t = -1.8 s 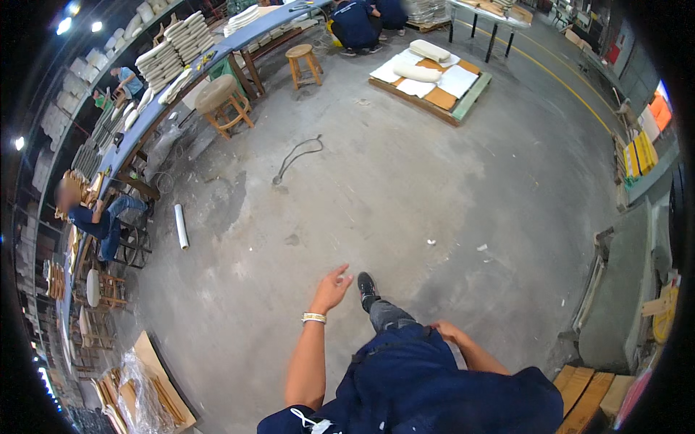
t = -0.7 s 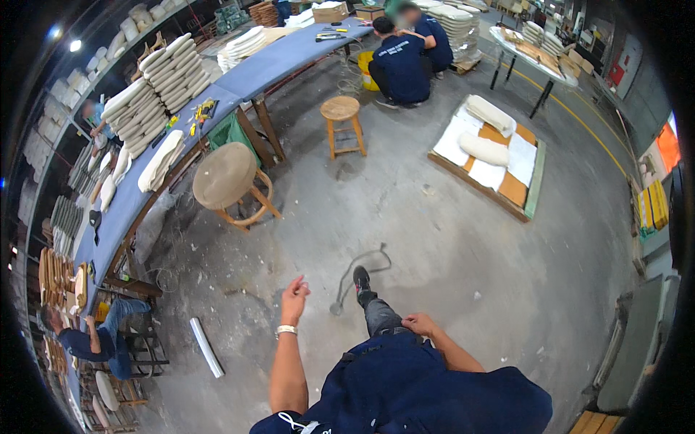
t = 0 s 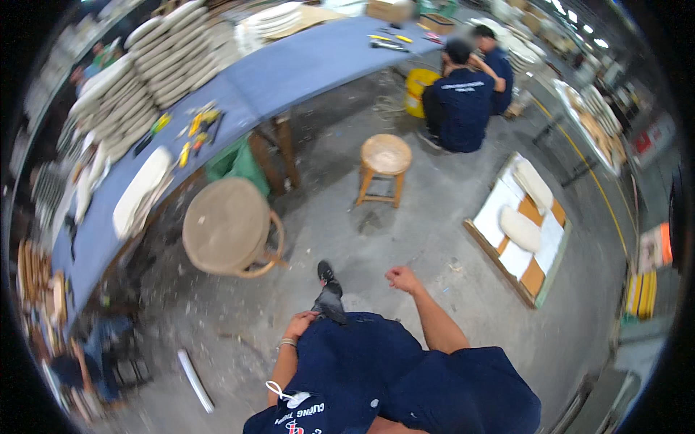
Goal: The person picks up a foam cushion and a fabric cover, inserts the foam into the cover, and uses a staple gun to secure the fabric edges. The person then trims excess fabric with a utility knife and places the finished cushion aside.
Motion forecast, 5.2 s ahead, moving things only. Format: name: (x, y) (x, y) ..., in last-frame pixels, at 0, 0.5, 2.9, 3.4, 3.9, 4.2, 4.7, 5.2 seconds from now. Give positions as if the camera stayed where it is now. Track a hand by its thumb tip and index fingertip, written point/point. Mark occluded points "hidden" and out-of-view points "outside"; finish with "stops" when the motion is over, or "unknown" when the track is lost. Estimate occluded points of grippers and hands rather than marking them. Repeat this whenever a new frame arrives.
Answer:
foam cushion in beige fabric cover: hidden hidden hidden (277, 11) (324, 24) (335, 19) (320, 24) (341, 36)
left hand: (315, 316)/(318, 314) (311, 168)/(313, 167) unknown
right hand: (386, 277)/(386, 278) (369, 282)/(368, 286) (372, 127)/(371, 134) (350, 90)/(351, 95) (463, 203)/(465, 211) (394, 65)/(395, 68) (323, 4)/(322, 8) (368, 13)/(363, 22)

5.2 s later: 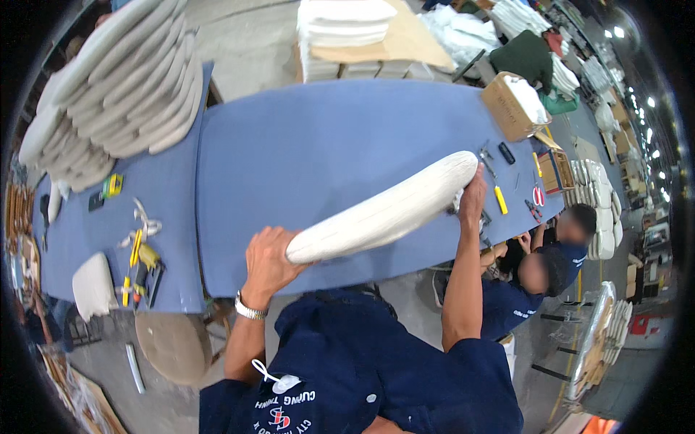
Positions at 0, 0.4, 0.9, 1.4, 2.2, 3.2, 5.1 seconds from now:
foam cushion in beige fabric cover: (386, 214) (329, 234) (326, 235) (359, 172) (391, 140) (391, 180) (377, 157)
left hand: (318, 262)/(298, 238) (286, 270)/(274, 240) (280, 274)/(276, 249) (362, 167)/(316, 158) (392, 125)/(366, 93) (394, 164)/(368, 126) (362, 104)/(374, 113)
right hand: (478, 168)/(457, 168) (397, 175)/(393, 176) (397, 187)/(389, 187) (404, 129)/(383, 137) (398, 74)/(382, 79) (386, 142)/(361, 156) (377, 117)/(376, 124)

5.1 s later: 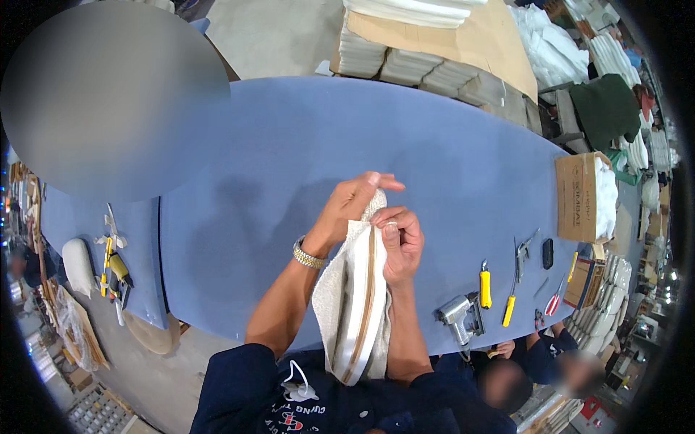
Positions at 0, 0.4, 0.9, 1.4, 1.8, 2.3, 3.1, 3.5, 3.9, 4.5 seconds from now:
foam cushion in beige fabric cover: (356, 293) (368, 284) (384, 287) (387, 287) (385, 288) (385, 284) (360, 306) (367, 304) (365, 288) (328, 255)
silver pneumatic staple gun: (460, 318) (460, 318) (458, 308) (465, 299) (463, 259) (455, 244) (403, 233) (400, 236) (413, 218) (431, 294)
left hand: (375, 176)/(393, 186) (393, 203)/(400, 181) (407, 210)/(411, 176) (407, 223)/(410, 175) (405, 227)/(412, 174) (405, 233)/(410, 171) (395, 156)/(394, 176) (402, 148)/(393, 177) (401, 158)/(399, 173) (372, 155)/(349, 135)
right hand: (386, 223)/(381, 228) (407, 226)/(403, 230) (461, 308)/(477, 291) (452, 312)/(466, 287) (451, 272)/(447, 212) (448, 261)/(424, 196) (424, 233)/(401, 192) (424, 233)/(409, 191) (414, 235)/(409, 189) (414, 293)/(440, 277)

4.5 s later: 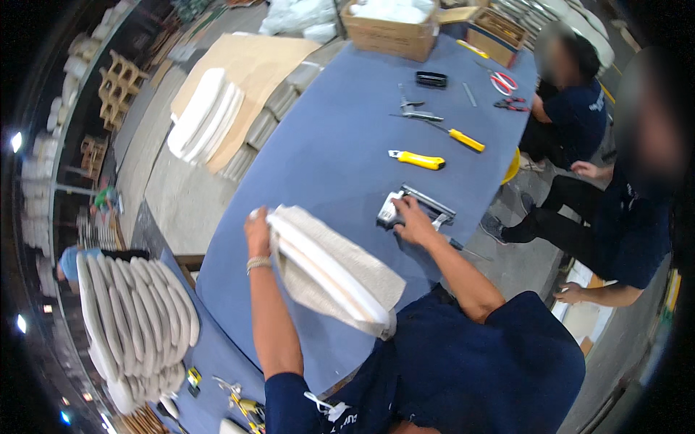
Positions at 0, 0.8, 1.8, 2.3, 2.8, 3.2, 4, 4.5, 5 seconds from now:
foam cushion in beige fabric cover: (331, 271) (353, 299) (349, 291) (336, 306) (336, 309) (338, 310) (310, 337) (307, 315) (301, 320)
left hand: (265, 208)/(259, 212) (337, 359)/(338, 351) (294, 332)/(306, 333) (363, 350)/(358, 354) (366, 362)/(366, 363) (297, 348)/(295, 356) (304, 365)/(277, 346) (281, 329)/(254, 323) (223, 320)/(211, 315)
right hand: (396, 227)/(395, 199) (371, 280)/(358, 236) (439, 276)/(440, 269) (404, 217)/(398, 213) (380, 243)/(385, 247) (389, 269)/(396, 266) (230, 333)/(227, 326) (277, 306)/(249, 281) (234, 298)/(248, 293)

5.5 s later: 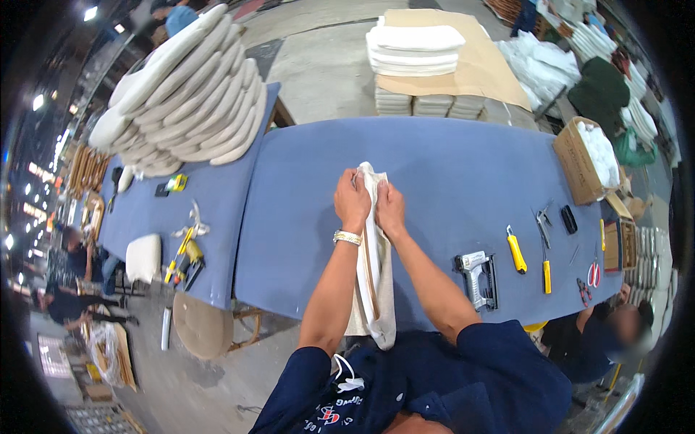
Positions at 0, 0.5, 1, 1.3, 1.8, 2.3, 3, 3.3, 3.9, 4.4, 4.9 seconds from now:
foam cushion in beige fabric cover: (371, 260) (387, 237) (385, 227) (380, 227) (381, 217) (378, 211) (369, 199) (363, 197) (365, 202) (378, 234) (348, 245)
silver pneumatic staple gun: (477, 278) (477, 278) (477, 278) (477, 278) (480, 282) (467, 216) (413, 189) (415, 187) (419, 184) (419, 190) (458, 237)
left hand: (358, 172)/(357, 176) (387, 168)/(393, 171) (383, 172)/(391, 169) (382, 182)/(388, 167) (382, 184)/(386, 165) (384, 190)/(386, 167) (381, 194)/(384, 161) (376, 165)/(390, 165) (383, 153)/(395, 178) (378, 154)/(388, 179) (336, 159)/(324, 147)
right hand: (382, 180)/(378, 190) (388, 177)/(392, 192) (380, 201)/(387, 198) (382, 207)/(389, 201) (471, 299)/(484, 275) (450, 222)/(458, 197) (408, 200)/(387, 166) (408, 200)/(388, 164) (409, 193)/(390, 163) (415, 200)/(403, 167) (445, 247)/(451, 229)

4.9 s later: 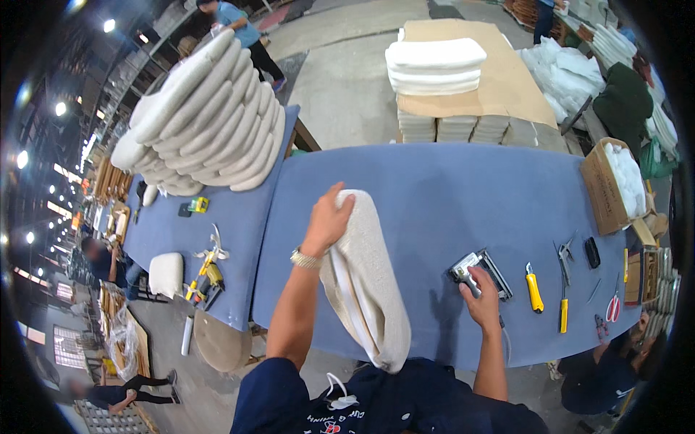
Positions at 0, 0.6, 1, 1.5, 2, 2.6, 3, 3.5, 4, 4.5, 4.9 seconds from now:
foam cushion in beige fabric cover: (364, 280) (394, 272) (390, 274) (352, 298) (334, 320) (331, 335) (346, 330) (345, 317) (342, 320) (345, 315) (349, 313)
left hand: (352, 196)/(340, 181) (412, 290)/(371, 252) (407, 293)/(392, 254) (336, 264)/(333, 205) (309, 373)/(271, 312) (278, 374)/(268, 351) (296, 376)/(292, 347) (333, 299)/(332, 294) (358, 288)/(348, 288) (361, 282)/(350, 285) (359, 277)/(352, 284)
right hand: (462, 287)/(471, 268) (412, 175)/(382, 187) (386, 175)/(381, 205) (361, 228)/(342, 197) (394, 267)/(402, 246) (407, 289)/(401, 293) (402, 303)/(401, 296) (393, 309)/(407, 298) (394, 309)/(398, 303) (331, 319)/(339, 318) (333, 322)/(338, 322)

